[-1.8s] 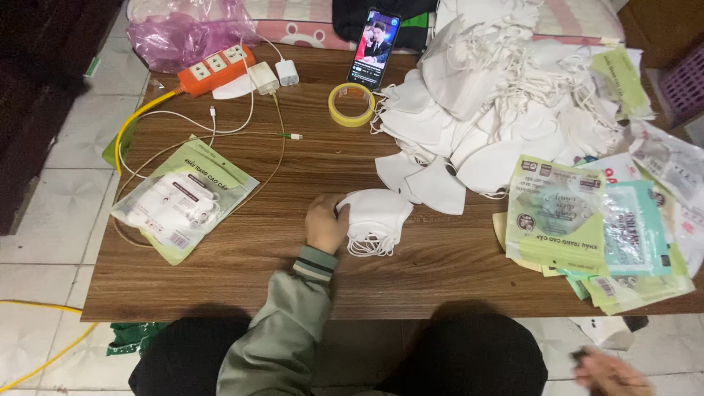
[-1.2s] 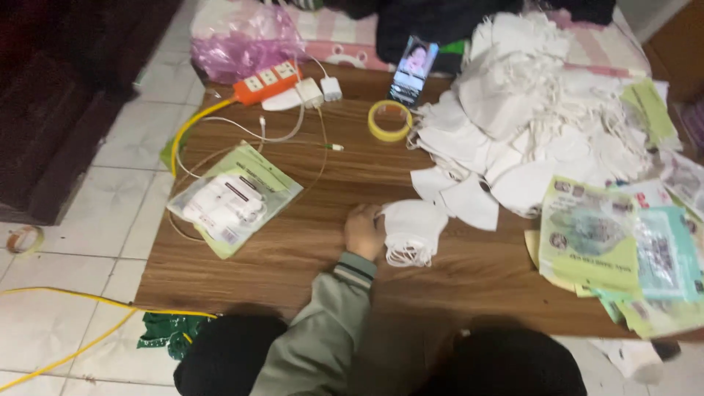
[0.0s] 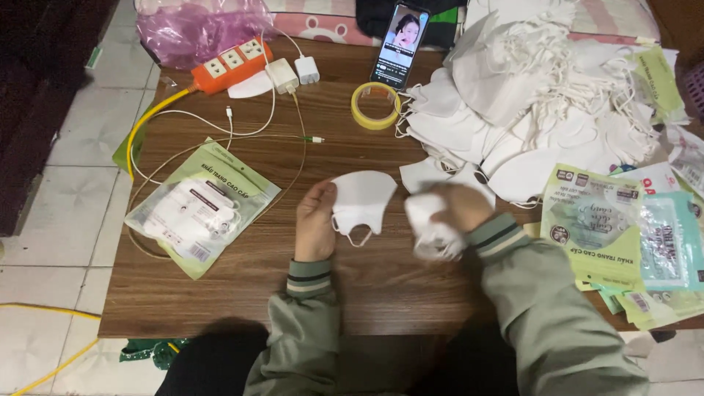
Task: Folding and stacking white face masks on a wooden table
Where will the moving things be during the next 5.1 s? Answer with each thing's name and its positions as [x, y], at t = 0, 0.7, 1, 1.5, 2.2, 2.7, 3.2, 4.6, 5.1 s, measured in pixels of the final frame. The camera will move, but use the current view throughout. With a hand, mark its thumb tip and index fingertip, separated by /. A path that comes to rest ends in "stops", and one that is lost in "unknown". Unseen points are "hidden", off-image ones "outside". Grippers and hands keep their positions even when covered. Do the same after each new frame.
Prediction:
stack of white face masks: [362, 200] [386, 210] [406, 223] [411, 226] [402, 219] [395, 214] [403, 218] [401, 218] [397, 215]
small stack of white face masks: [433, 223] [443, 202] [446, 201] [449, 199] stops
left hand: [331, 185]/[337, 179] [369, 192]/[375, 185] [382, 196]/[390, 191] [391, 203]/[395, 192] [382, 198]/[385, 188] [373, 194]/[375, 185] stops
right hand: [426, 219]/[424, 191] [453, 184]/[458, 176] [422, 207]/[425, 200] [415, 208]/[421, 202] [450, 195]/[470, 165] [461, 188]/[468, 167] [425, 200]/[427, 199] [453, 197]/[468, 166] [464, 185]/[468, 172]

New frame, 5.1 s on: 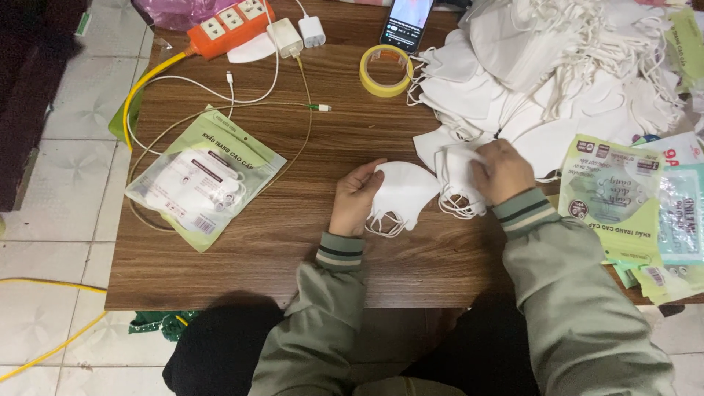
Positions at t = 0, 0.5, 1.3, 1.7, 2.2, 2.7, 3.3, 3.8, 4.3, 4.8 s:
stack of white face masks: [403, 194] [414, 200] [411, 199] [407, 197] [404, 196] [403, 196] [397, 193] [414, 209] [413, 209] [406, 190]
left hand: [382, 172]/[383, 158] [388, 172]/[391, 158] [393, 176]/[392, 160] [387, 175]/[387, 160] [386, 174]/[386, 160] [386, 174]/[385, 160] [381, 170]/[381, 156] [395, 177]/[399, 164] [402, 183]/[402, 168] [377, 169]/[376, 153]
right hand: [471, 163]/[476, 149] [426, 185]/[431, 180] [450, 162]/[451, 153] [462, 176]/[473, 144] [457, 177]/[472, 148] [464, 176]/[472, 145] [470, 149]/[474, 144] [420, 180]/[422, 174] [421, 176]/[423, 170] [460, 177]/[470, 144]

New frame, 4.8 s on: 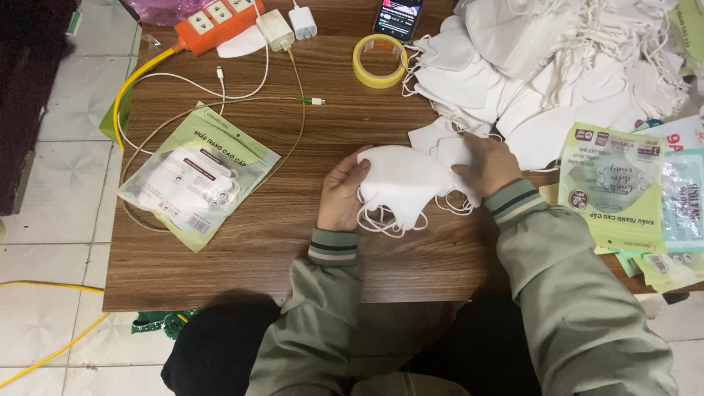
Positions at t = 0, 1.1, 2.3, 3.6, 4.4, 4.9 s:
stack of white face masks: [400, 184] [412, 198] [393, 186] [405, 195] [378, 165] [381, 169]
white folded face mask: hidden hidden hidden [485, 159] [468, 155] [453, 182]
left hand: [370, 163]/[369, 147] [386, 168]/[388, 153] [364, 161]/[363, 152] [378, 163]/[383, 153] [349, 156]/[341, 142] [355, 159]/[351, 144]
right hand: [457, 169]/[466, 134] [420, 173]/[422, 169] [455, 169]/[460, 144] [412, 173]/[414, 171] [464, 171]/[473, 148] [443, 182]/[447, 154]

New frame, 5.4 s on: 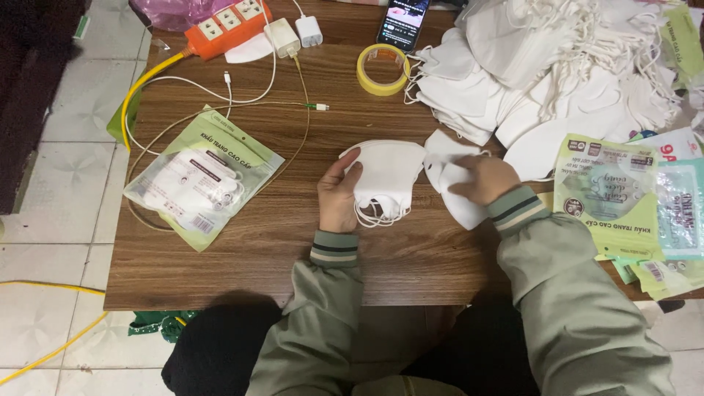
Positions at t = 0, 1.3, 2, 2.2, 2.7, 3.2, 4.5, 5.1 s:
stack of white face masks: [386, 176] [396, 180] [395, 185] [395, 186] [397, 184] [408, 191] [401, 185] [402, 193]
white folded face mask: [461, 196] [401, 167] hidden hidden hidden hidden hidden hidden
white face mask with dark mark: [444, 151] [444, 151] [446, 194] [445, 194] [474, 128] [418, 181] [409, 174] [409, 182]
white folded face mask: [535, 151] [535, 151] [535, 151] [535, 151] [535, 151] [535, 151] [519, 157] [459, 187]
left hand: [366, 166]/[360, 152] [370, 162]/[375, 159] [368, 165]/[371, 166] [371, 165]/[374, 169] [372, 166]/[373, 166] [384, 168]/[386, 168] [377, 166]/[379, 163] [382, 170]/[384, 168]
right hand: [448, 184]/[454, 161] [440, 157]/[441, 154] [436, 188]/[440, 151] [438, 185]/[445, 155] [512, 126]/[513, 122] [442, 167]/[442, 166] [473, 174]/[480, 161] [466, 182]/[456, 155]

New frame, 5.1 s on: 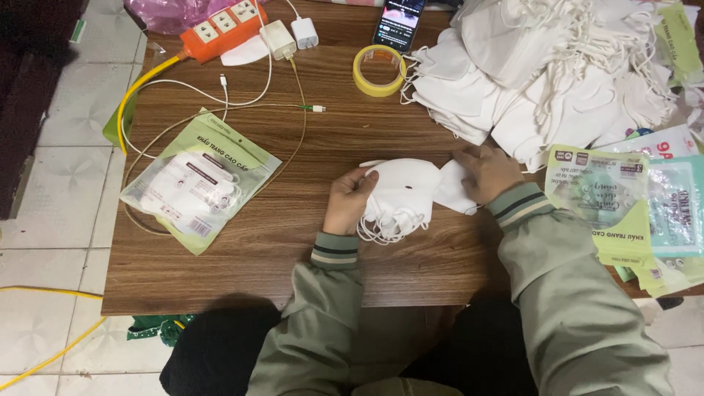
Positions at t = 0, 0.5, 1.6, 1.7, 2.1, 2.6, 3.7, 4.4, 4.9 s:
stack of white face masks: [399, 194] [395, 184] [348, 162] [358, 162] [365, 161] [395, 186] [398, 192] [411, 201] [409, 198]
small stack of white face masks: hidden hidden [394, 196] [387, 201] [422, 185] [467, 172] [470, 173] [479, 173] [479, 173]
white face mask with dark mark: [404, 183] [395, 164] hidden hidden hidden hidden hidden hidden hidden
white folded face mask: [456, 187] [482, 133] hidden hidden hidden hidden hidden hidden hidden
left hand: [378, 171]/[381, 168] [368, 165]/[372, 153] [319, 171]/[331, 154] [323, 165]/[330, 157] [334, 158]/[338, 151] [364, 163]/[369, 154] [371, 170]/[377, 160] [381, 170]/[388, 159] [385, 178]/[383, 155]
right hand: [463, 182]/[453, 155] [494, 135]/[506, 122] [402, 182]/[408, 157] [380, 205]/[384, 173] [422, 204]/[411, 175] [483, 166]/[474, 144] [486, 147]/[496, 134] [415, 184]/[422, 180] [457, 162]/[460, 147]

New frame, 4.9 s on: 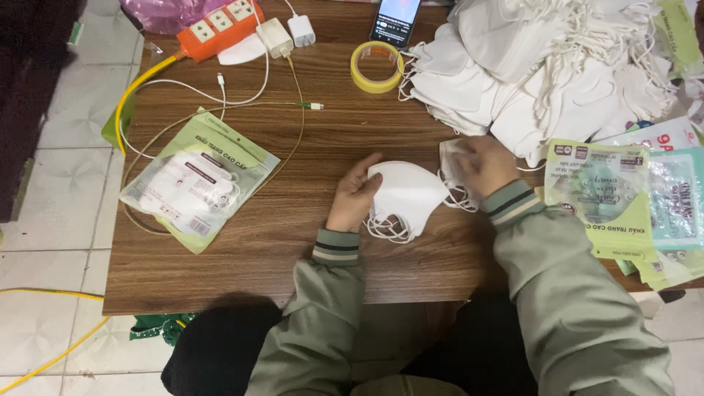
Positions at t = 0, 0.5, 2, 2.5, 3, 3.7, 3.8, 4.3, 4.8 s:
small stack of white face masks: [459, 171] [459, 171] [459, 171] [459, 171] [459, 171] [461, 172] [460, 169] [480, 162] [480, 162]
left hand: [382, 177]/[379, 155] [380, 182]/[388, 168] [373, 169]/[376, 169] [375, 175]/[377, 176] [382, 179]/[381, 178] [378, 177]/[378, 175] [378, 176]/[378, 174] [378, 170]/[379, 171] [385, 173]/[386, 172]
right hand: [453, 160]/[456, 145] [458, 170]/[477, 136] [430, 169]/[431, 161] [477, 153]/[488, 136] [464, 168]/[478, 145] [474, 150]/[479, 144] [475, 143]/[482, 139] [424, 173]/[427, 166] [413, 178]/[416, 173]

